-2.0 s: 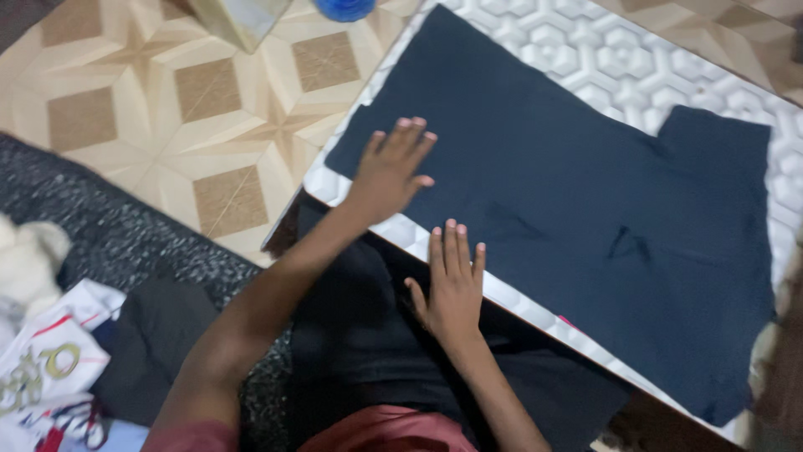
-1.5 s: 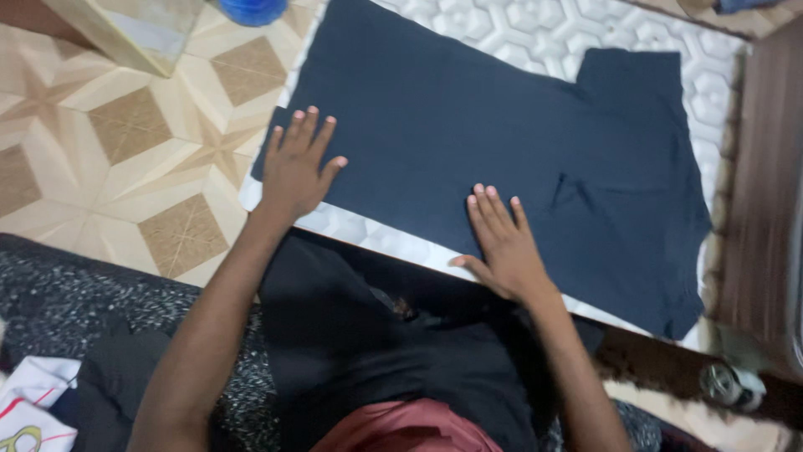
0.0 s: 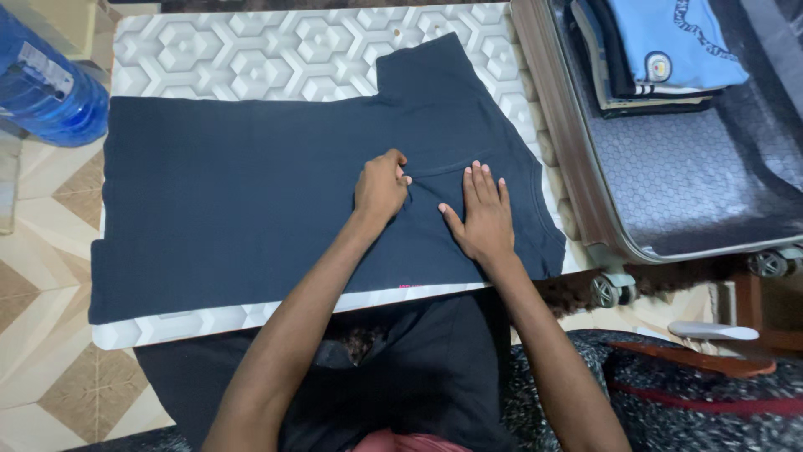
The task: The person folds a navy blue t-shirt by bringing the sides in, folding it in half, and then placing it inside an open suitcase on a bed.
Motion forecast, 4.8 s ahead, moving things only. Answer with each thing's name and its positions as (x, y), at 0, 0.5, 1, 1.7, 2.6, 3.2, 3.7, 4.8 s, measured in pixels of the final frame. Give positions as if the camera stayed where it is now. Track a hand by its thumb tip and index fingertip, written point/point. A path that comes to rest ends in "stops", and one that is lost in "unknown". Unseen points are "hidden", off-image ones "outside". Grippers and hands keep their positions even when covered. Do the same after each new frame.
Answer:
navy blue t-shirt: (336, 195) (326, 198) (326, 198) (326, 198) (321, 185) (316, 181) (289, 191) (300, 224)
left hand: (407, 178)/(401, 160) (459, 206)/(447, 177) (465, 213)/(443, 173) (413, 197)/(389, 160) (147, 113)/(126, 83) (143, 106)/(140, 91) (70, 132)/(66, 127) (89, 237)/(91, 220)
right hand: (442, 206)/(471, 169) (449, 205)/(471, 168) (459, 211)/(477, 176) (492, 222)/(519, 192) (456, 87)/(460, 72) (428, 68)/(426, 57) (479, 108)/(481, 95) (497, 139)/(502, 126)

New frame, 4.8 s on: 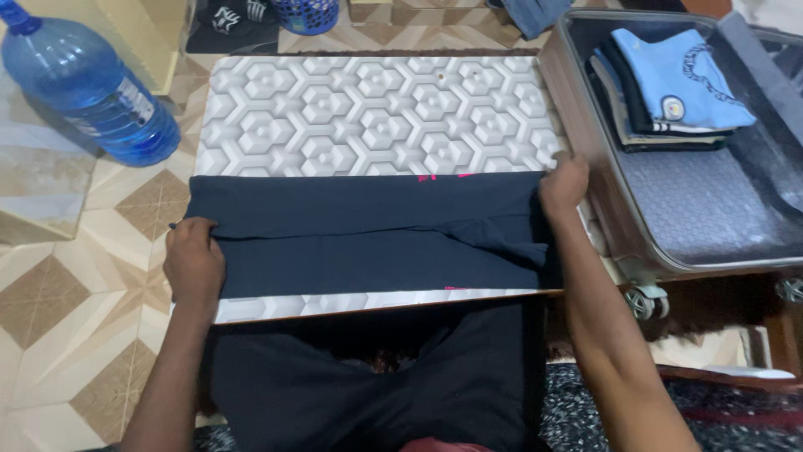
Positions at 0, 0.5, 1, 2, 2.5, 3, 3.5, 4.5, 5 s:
navy blue t-shirt: (383, 234) (396, 255) (391, 252) (415, 245) (408, 242) (414, 243) (403, 252) (404, 241) (404, 241)
left hand: (209, 239)/(212, 225) (184, 247)/(190, 233) (176, 250)/(175, 243) (222, 202)/(213, 188) (192, 193)/(188, 180) (253, 208)/(222, 184) (215, 277)/(205, 248) (307, 216)/(284, 189) (251, 207)/(213, 185)
right hand: (548, 167)/(552, 156) (434, 244)/(428, 238) (435, 241)/(432, 236) (372, 224)/(384, 184) (367, 223)/(380, 183) (371, 222)/(384, 182) (383, 261)/(380, 237) (348, 228)/(354, 186) (342, 228)/(354, 185)

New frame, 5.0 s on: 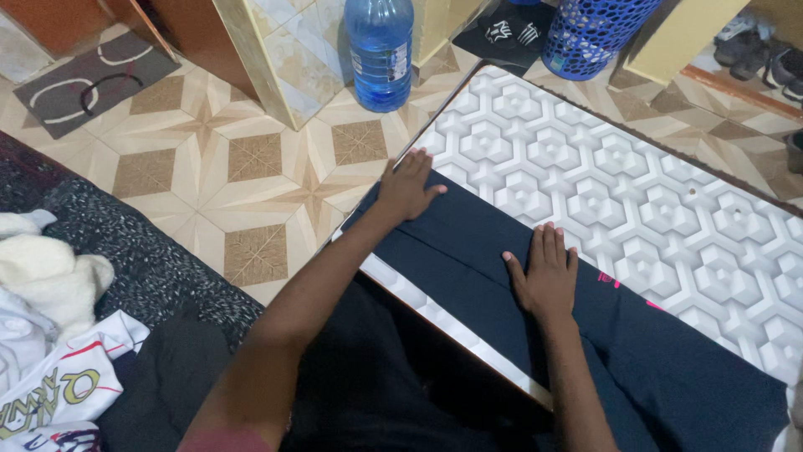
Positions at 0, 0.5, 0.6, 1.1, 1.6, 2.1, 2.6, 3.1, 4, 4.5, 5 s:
navy blue t-shirt: (558, 304) (558, 304) (558, 304) (558, 304) (540, 285) (542, 285) (545, 292) (545, 292) (545, 292) (545, 292) (522, 285)
left hand: (445, 187)/(428, 154) (467, 201)/(455, 167) (465, 200)/(452, 166) (454, 184)/(439, 153) (453, 184)/(441, 153) (450, 183)/(438, 152) (466, 185)/(456, 151) (516, 227)/(511, 191) (456, 237)/(444, 201) (413, 229)/(402, 192) (583, 339)/(592, 307)
right hand: (507, 253)/(542, 225) (511, 252)/(546, 224) (511, 252)/(547, 225) (523, 257)/(562, 226) (759, 352)/(792, 353) (783, 354)/(779, 349) (618, 282)/(637, 259) (577, 273)/(604, 242) (575, 279)/(599, 247) (598, 289)/(630, 267) outside/(686, 442)

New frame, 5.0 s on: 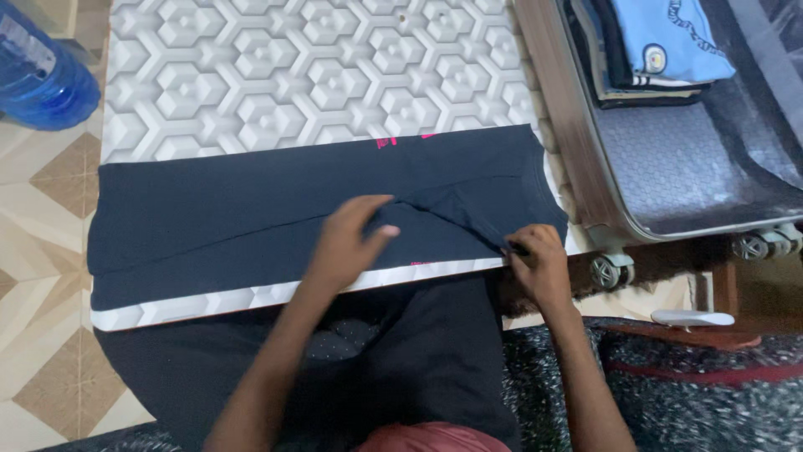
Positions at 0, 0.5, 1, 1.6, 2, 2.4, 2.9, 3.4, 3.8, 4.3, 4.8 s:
navy blue t-shirt: (333, 211) (352, 204) (345, 207) (347, 204) (347, 206) (351, 204) (364, 204) stops
left hand: (394, 229)/(385, 195) (426, 219)/(445, 214) (431, 175)/(418, 152) (436, 177)/(417, 152) (428, 165)/(413, 149) (430, 171)/(418, 144) (478, 223)/(445, 180) (474, 165)/(456, 130) (474, 167)/(451, 135) (468, 168)/(450, 135) (486, 237)/(468, 196)
right hand: (510, 255)/(509, 238) (527, 254)/(528, 228) (523, 169)/(541, 147) (521, 180)/(533, 160) (518, 192)/(530, 171) (534, 192)/(538, 168) (480, 176)/(511, 149) (481, 138)/(516, 119) (480, 138)/(516, 118) (481, 147)/(511, 127) (488, 137)/(511, 118)

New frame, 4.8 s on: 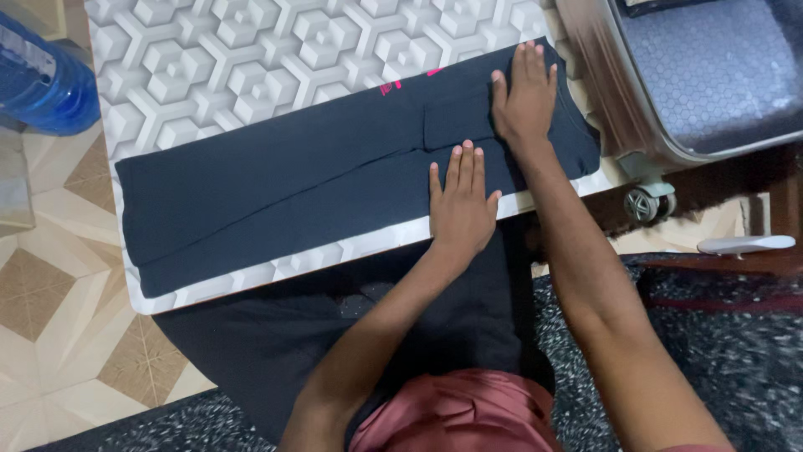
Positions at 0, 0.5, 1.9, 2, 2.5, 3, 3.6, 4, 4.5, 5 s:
navy blue t-shirt: (358, 166) (358, 166) (358, 166) (358, 166) (358, 166) (358, 166) (358, 166) (358, 166) (348, 201) (341, 196)
left hand: (499, 194)/(476, 149) (485, 210)/(446, 162) (241, 285)/(169, 250) (219, 288)/(146, 258) (114, 295)/(31, 300) (281, 157)/(240, 125) (181, 190)/(133, 165) (117, 214)/(69, 203) (158, 292)/(139, 301) (85, 308)/(78, 305)
right hand: (498, 74)/(524, 47) (506, 148)/(561, 117) (508, 153)/(554, 121) (513, 156)/(553, 119) (462, 163)/(514, 117) (273, 244)/(273, 175) (272, 247)/(279, 181) (273, 247)/(283, 180) (173, 310)/(152, 246) (125, 246)/(166, 242)

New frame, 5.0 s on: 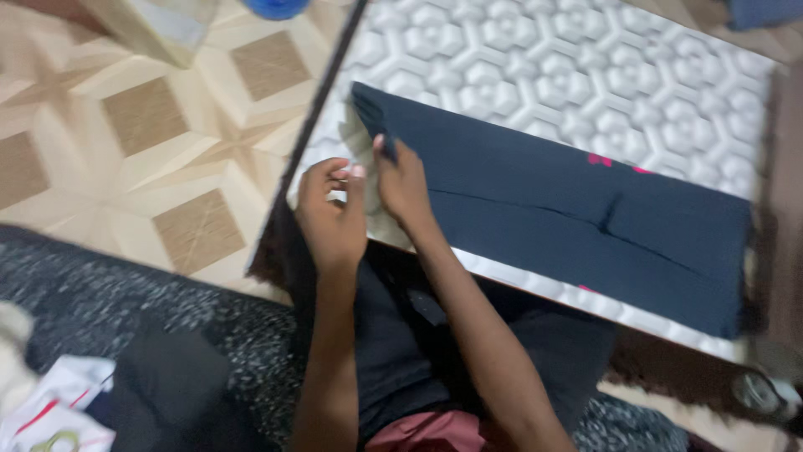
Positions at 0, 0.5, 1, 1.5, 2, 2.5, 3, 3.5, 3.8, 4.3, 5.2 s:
navy blue t-shirt: (552, 211) (605, 221) (608, 218) (612, 217) (615, 217) (611, 216) (589, 174) (614, 167) (606, 159) (600, 166) (599, 162)
left hand: (360, 168)/(348, 162) (483, 216)/(470, 196) (471, 242)/(483, 229) (478, 240)/(489, 229) (495, 247)/(502, 237) (597, 245)/(633, 210) (593, 192)/(605, 148) (581, 177)/(565, 146) (500, 215)/(491, 189) (494, 221)/(489, 210) (538, 165)/(519, 168)
right hand: (377, 142)/(380, 157) (596, 233)/(572, 213) (592, 237)/(572, 221) (586, 246)/(587, 232) (615, 258)/(656, 245) (584, 251)/(632, 250) (592, 253)/(649, 259) (608, 270)/(625, 268) (586, 278)/(598, 286) (587, 300)/(593, 305) (613, 240)/(621, 249)

